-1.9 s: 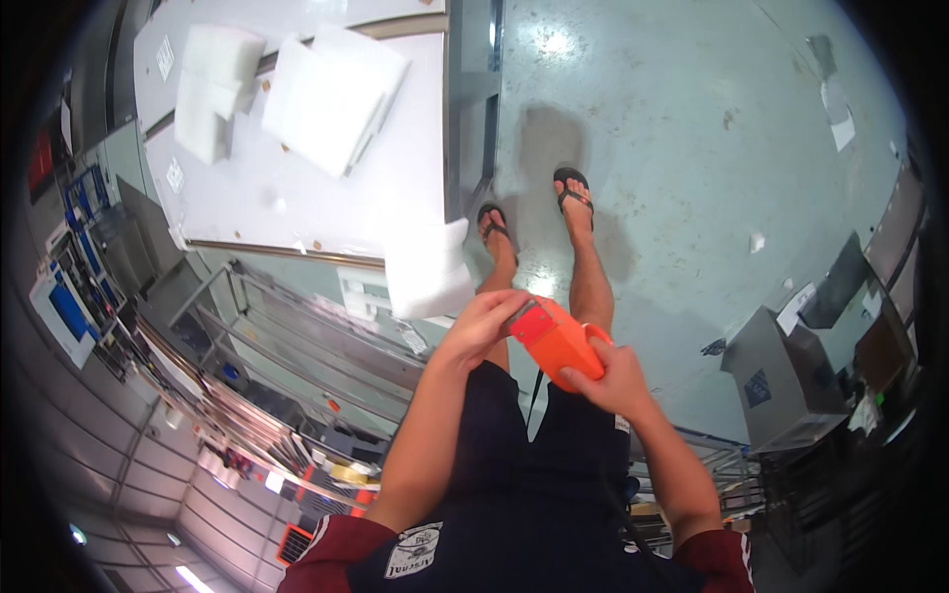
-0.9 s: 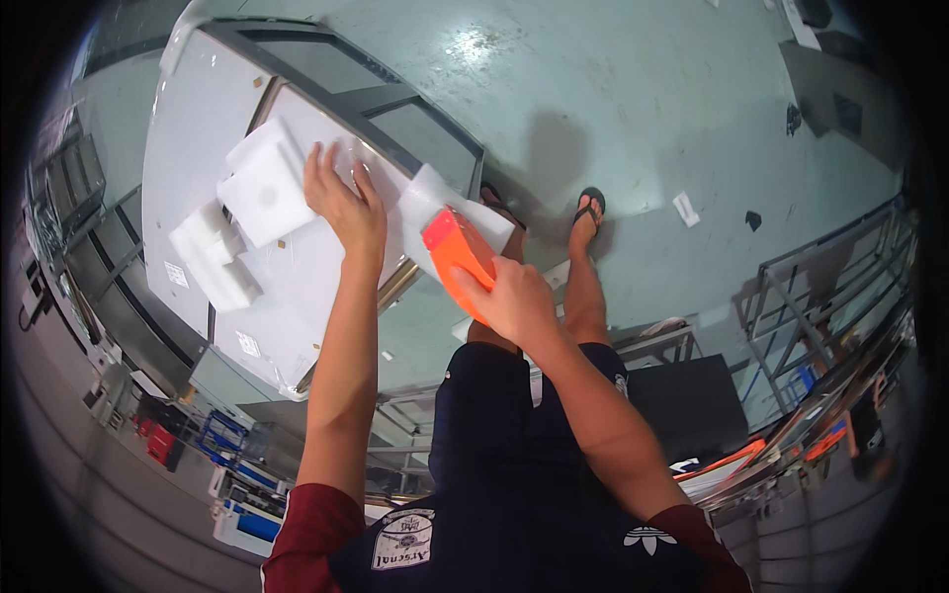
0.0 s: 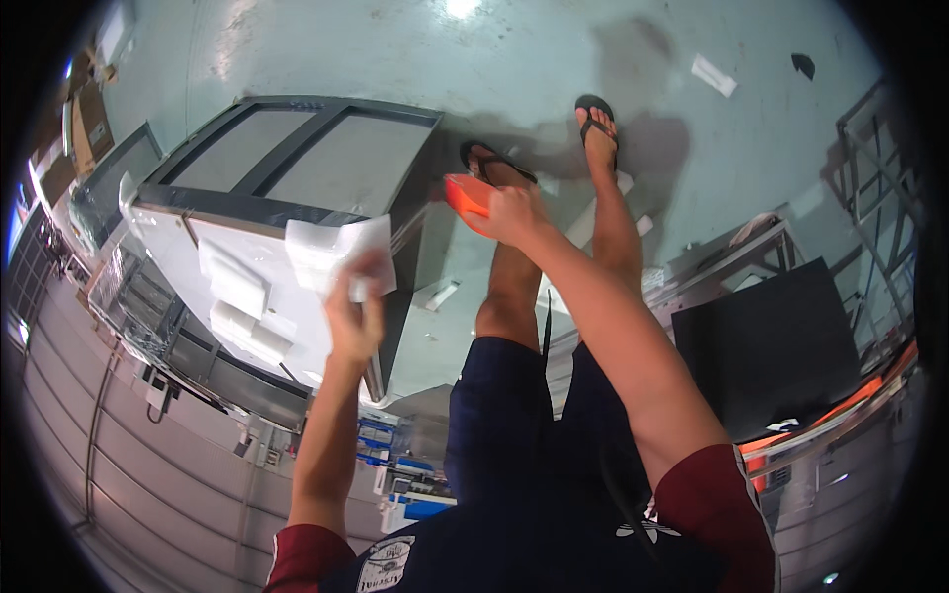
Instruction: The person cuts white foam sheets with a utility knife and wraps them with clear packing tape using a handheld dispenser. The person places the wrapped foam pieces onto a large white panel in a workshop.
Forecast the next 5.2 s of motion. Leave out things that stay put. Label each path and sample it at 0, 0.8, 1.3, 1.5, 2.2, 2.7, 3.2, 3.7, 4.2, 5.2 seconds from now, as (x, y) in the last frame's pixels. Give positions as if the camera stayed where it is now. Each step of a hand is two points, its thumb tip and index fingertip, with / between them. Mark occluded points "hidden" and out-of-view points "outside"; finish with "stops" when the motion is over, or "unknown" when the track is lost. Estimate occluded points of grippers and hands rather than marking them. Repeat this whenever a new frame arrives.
orange tape dispenser: (472, 202) (460, 215) (428, 209) (471, 208) (515, 207) (543, 212) (549, 228) (546, 226) (539, 226) (545, 212)
left hand: (378, 282)/(366, 250) (372, 279)/(382, 267) (394, 282)/(399, 258) (409, 272)/(421, 242) (421, 246)/(427, 241) (357, 269)/(358, 255) (371, 264)/(373, 249) (402, 271)/(403, 257) (414, 268)/(413, 253) (390, 236)/(386, 222)
right hand: (467, 213)/(497, 210) (460, 228)/(490, 227) (426, 227)/(452, 222) (464, 219)/(494, 217) (519, 219)/(532, 214) (552, 223)/(562, 222) (556, 241)/(569, 237) (548, 244)/(563, 236) (535, 234)/(548, 229) (535, 217)/(557, 215)

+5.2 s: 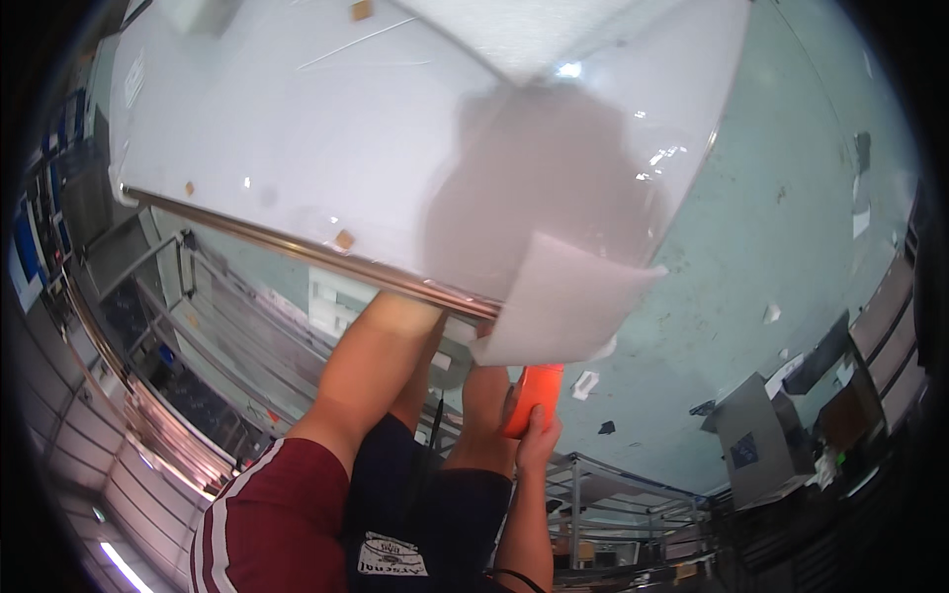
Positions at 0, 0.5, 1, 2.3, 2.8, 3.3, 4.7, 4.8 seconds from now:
orange tape dispenser: (535, 397) (541, 393) (548, 429) (529, 406) (511, 372) (535, 377) (620, 263) (626, 268)
roll of clear packing tape: (510, 406) (517, 418) (522, 452) hidden hidden hidden hidden hidden
square white foam sheet: (566, 301) (566, 301) (566, 301) (566, 301) (566, 301) (566, 301) (533, 281) (527, 277)
left hand: (445, 190)/(471, 189) (464, 235)/(502, 232) (459, 294)/(519, 292) (448, 191)/(449, 183) (528, 239)/(546, 155) (501, 225)/(508, 133) (510, 342)/(544, 311) (508, 334)/(542, 305)
right hand: (538, 401)/(527, 397) (556, 405)/(538, 400) (563, 442)/(541, 431) (525, 437)/(523, 429) (505, 395)/(517, 390) (534, 401)/(551, 388) (584, 269)/(599, 284) (592, 272)/(602, 287)

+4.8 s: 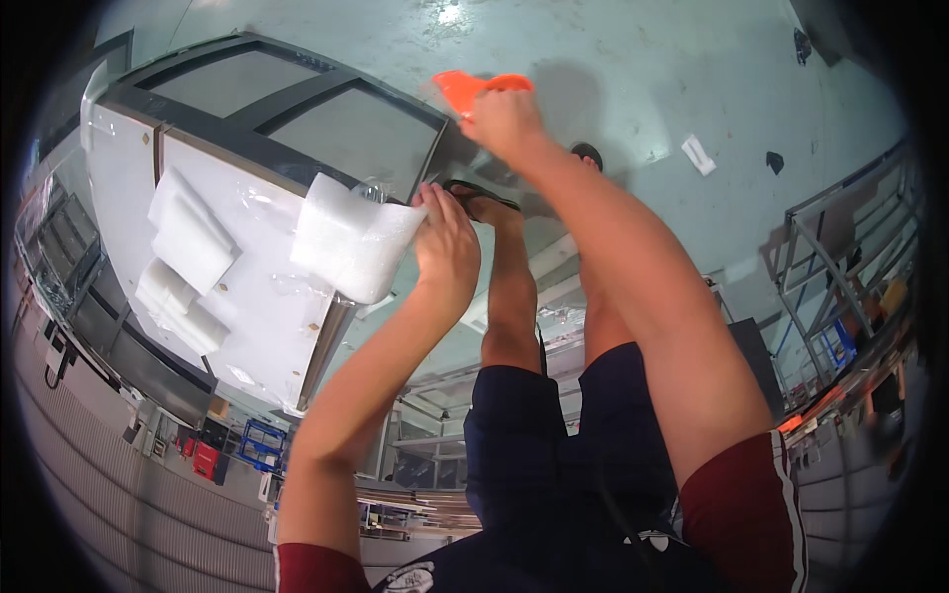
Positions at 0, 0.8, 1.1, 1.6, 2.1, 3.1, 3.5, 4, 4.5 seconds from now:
orange tape dispenser: (474, 92) (601, 206) (608, 198) (608, 210) (622, 214) (351, 454) (276, 392) (269, 363) (269, 363)
square white foam sheet: (193, 240) (193, 240) (193, 240) (193, 240) (193, 240) (193, 240) (193, 240) (193, 240) (227, 189)
left hand: (463, 237)/(453, 198) (452, 181)/(452, 183) (396, 156)/(393, 156) (389, 171)/(382, 160) (417, 186)/(405, 183) (340, 427)/(346, 411) (351, 421)/(358, 406) (377, 443)/(386, 434) (351, 443)/(362, 438)
right hand: (462, 131)/(491, 120) (596, 223)/(618, 230) (607, 214)/(625, 226) (609, 229)/(627, 234) (625, 235)/(640, 233) (384, 452)/(384, 431) (309, 396)/(300, 372) (285, 339)/(276, 324) (279, 151)/(287, 160)

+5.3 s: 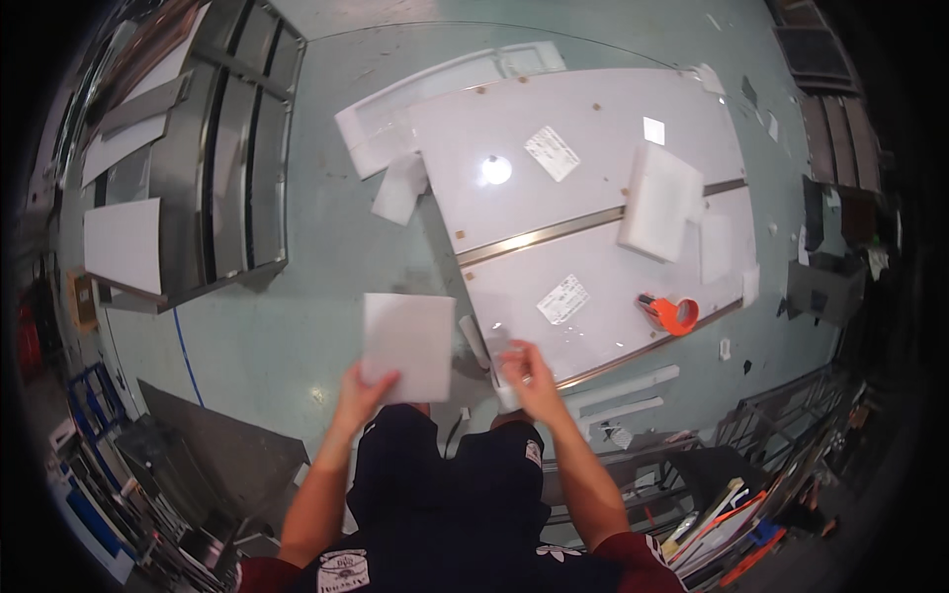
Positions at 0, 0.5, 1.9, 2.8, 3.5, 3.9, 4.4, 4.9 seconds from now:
orange tape dispenser: (669, 313) (667, 315) (451, 116) (447, 134) (444, 125) (451, 133) (415, 93) (414, 79)
roll of clear packing tape: (687, 313) (686, 313) (418, 129) hidden hidden hidden hidden (396, 81)
square white foam sheet: (408, 347) (352, 181) (454, 188) (453, 213) (450, 225) (410, 169) stops
left hand: (393, 373)/(385, 363) (338, 205)/(335, 197) (411, 170)/(403, 173) (412, 82)/(414, 96) (422, 75)/(425, 87) (404, 45)/(404, 50) (427, 114)/(424, 120) (445, 140)/(439, 138)
right hand: (515, 364)/(523, 344) (662, 326)/(687, 312) (437, 136)/(457, 144) (441, 158)/(455, 155) (440, 146)/(451, 150) (449, 154)/(459, 159) (422, 102)/(424, 121) (421, 79)/(424, 103)

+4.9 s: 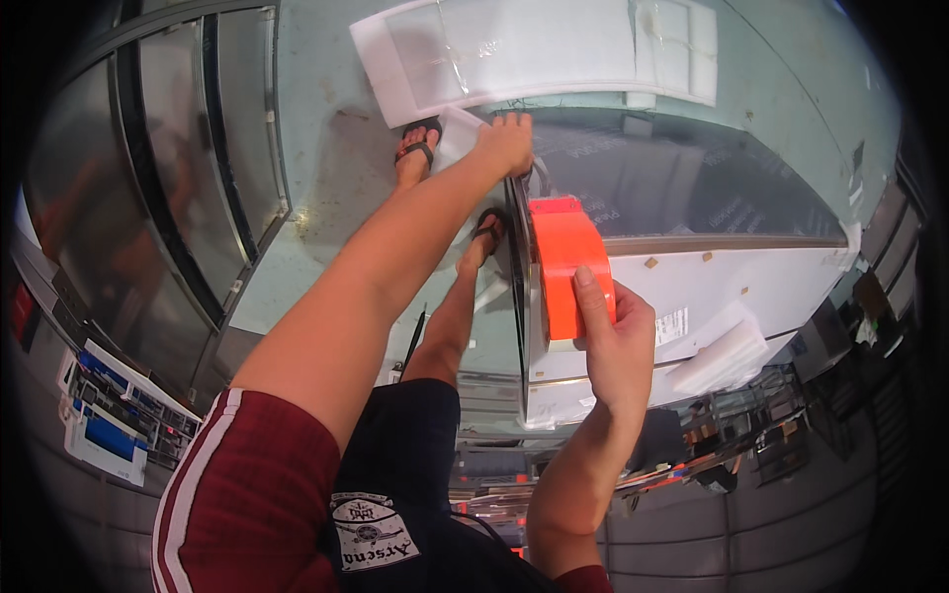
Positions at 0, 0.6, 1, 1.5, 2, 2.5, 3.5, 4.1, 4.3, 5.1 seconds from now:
orange tape dispenser: (571, 267) (575, 246) (582, 246) (578, 248) (612, 3) (436, 469) (498, 548) (492, 544) (493, 543) (476, 538)
roll of clear packing tape: (543, 304) (561, 300) (566, 302) (566, 302) (601, 50) (401, 506) (485, 546) (485, 547) (508, 543) (520, 542)
left hand: (538, 154)/(527, 133) (570, 178)/(555, 158) (574, 179)/(560, 159) (577, 178)/(563, 158) (458, 137)/(471, 145) (394, 387)/(447, 345) (488, 539)/(502, 527) (502, 551)/(513, 539) (522, 547)/(525, 533) (512, 541)/(513, 532)
right hand: (582, 267)/(565, 290) (604, 251)/(580, 277) (635, 256)/(599, 271) (623, 250)/(594, 272) (678, 28)/(634, 40) (456, 508)/(415, 465) (483, 559)/(494, 543) (475, 553)/(482, 536) (472, 549)/(487, 536) (465, 541)/(469, 531)

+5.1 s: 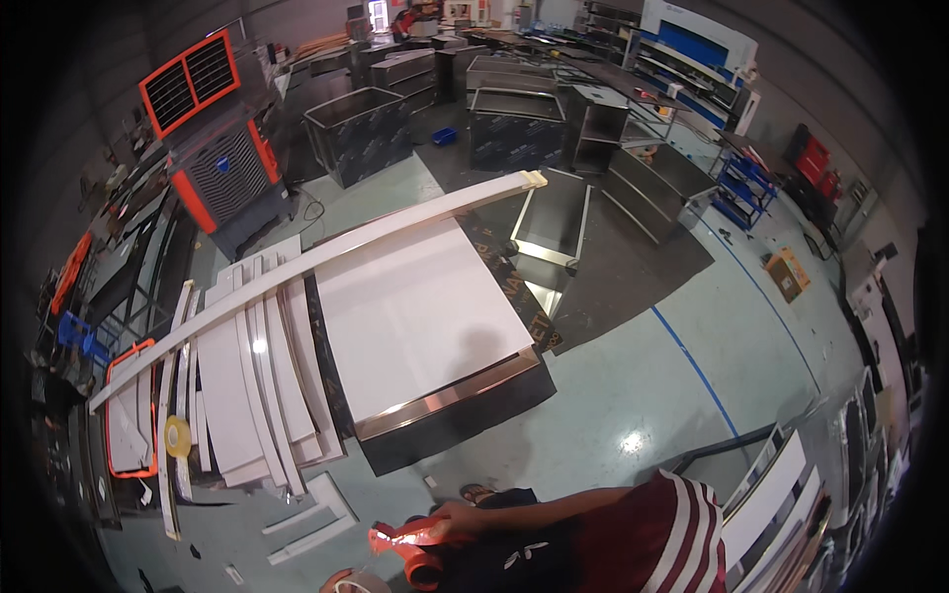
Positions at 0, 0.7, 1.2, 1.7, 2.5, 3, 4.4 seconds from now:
orange tape dispenser: (411, 541) (477, 498) (670, 428) (706, 347) (699, 202) (697, 161) (746, 166)
roll of clear packing tape: (360, 584) (403, 519) (612, 420) (690, 328) (669, 169) (663, 120) (725, 135)
left hand: (352, 560)/(347, 547) (405, 506)/(417, 506) (610, 396)/(621, 404) (688, 324)/(697, 317) (669, 167)/(665, 165) (659, 117)/(670, 125) (724, 135)/(730, 139)
right hand: (425, 530)/(427, 536) (490, 512)/(487, 507) (690, 449)/(673, 445) (721, 358)/(705, 363) (710, 203)/(692, 204) (707, 163)/(697, 165) (756, 167)/(740, 166)

